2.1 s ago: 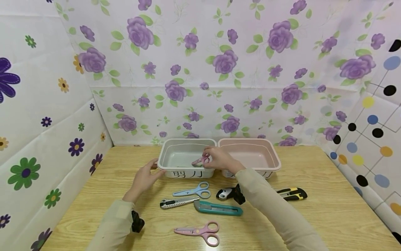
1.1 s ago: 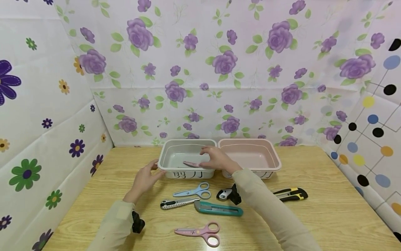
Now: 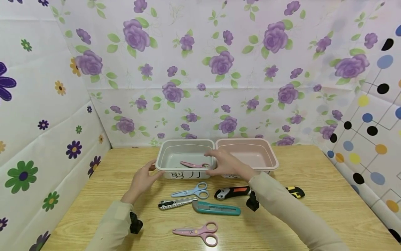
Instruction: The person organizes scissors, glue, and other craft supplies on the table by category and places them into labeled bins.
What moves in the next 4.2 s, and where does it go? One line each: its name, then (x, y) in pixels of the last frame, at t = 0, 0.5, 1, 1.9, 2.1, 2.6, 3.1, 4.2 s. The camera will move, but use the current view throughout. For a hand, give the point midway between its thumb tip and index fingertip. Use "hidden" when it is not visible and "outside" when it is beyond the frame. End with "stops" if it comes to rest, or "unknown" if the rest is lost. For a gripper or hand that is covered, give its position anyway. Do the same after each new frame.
right hand: (202, 163) (202, 174) (201, 193) (205, 223) (206, 225) (204, 230) (205, 233) (206, 229)

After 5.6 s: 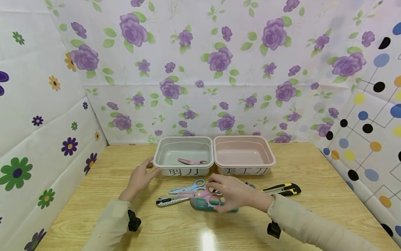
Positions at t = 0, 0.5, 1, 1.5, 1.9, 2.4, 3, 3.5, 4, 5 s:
pink craft scissors: (201, 195) (201, 186) (199, 168) (199, 161) (198, 157) (198, 154) (197, 155) (197, 156) (196, 155) (193, 156)
right hand: (208, 196) (208, 187) (205, 172) (204, 163) (203, 159) (202, 156) (199, 156) (198, 158) (196, 157) (194, 155)

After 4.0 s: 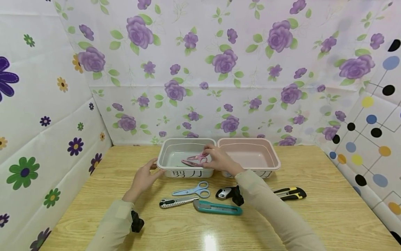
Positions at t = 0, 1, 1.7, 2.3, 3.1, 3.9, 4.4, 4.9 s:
right hand: (200, 159) (198, 156) (200, 156) (199, 167) (203, 188) (202, 189) stops

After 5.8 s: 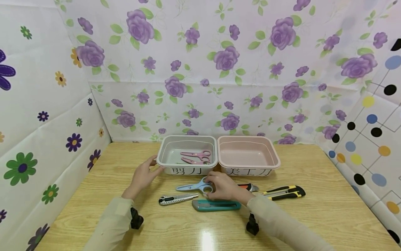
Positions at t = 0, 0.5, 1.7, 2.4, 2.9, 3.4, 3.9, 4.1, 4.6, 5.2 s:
light blue scissors: (197, 186) (197, 185) (201, 176) (201, 164) (201, 159) (202, 156) (202, 153) (202, 153) (199, 155) (199, 155)
right hand: (203, 187) (203, 186) (209, 177) (208, 167) (209, 162) (208, 158) (208, 154) (207, 155) (204, 155) (203, 156)

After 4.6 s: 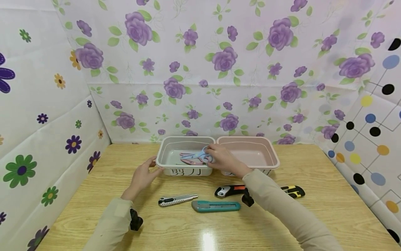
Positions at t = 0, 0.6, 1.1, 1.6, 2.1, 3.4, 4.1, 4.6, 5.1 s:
right hand: (203, 156) (202, 157) (201, 156) (200, 156) (199, 156) (213, 154) (222, 166) (225, 187) (226, 201)

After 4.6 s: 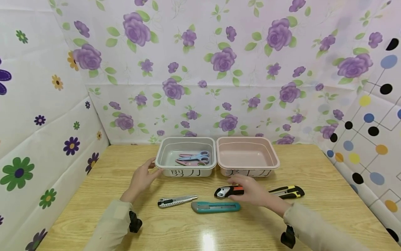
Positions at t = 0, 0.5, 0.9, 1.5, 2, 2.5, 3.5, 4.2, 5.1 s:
teal utility knife: (216, 207) (216, 207) (216, 206) (216, 207) (215, 206) (214, 204) (216, 200) (222, 192) (229, 182)
right hand: (224, 188) (225, 202) (223, 205) (222, 206) (221, 204) (219, 200) (222, 196) (228, 190) (235, 180)

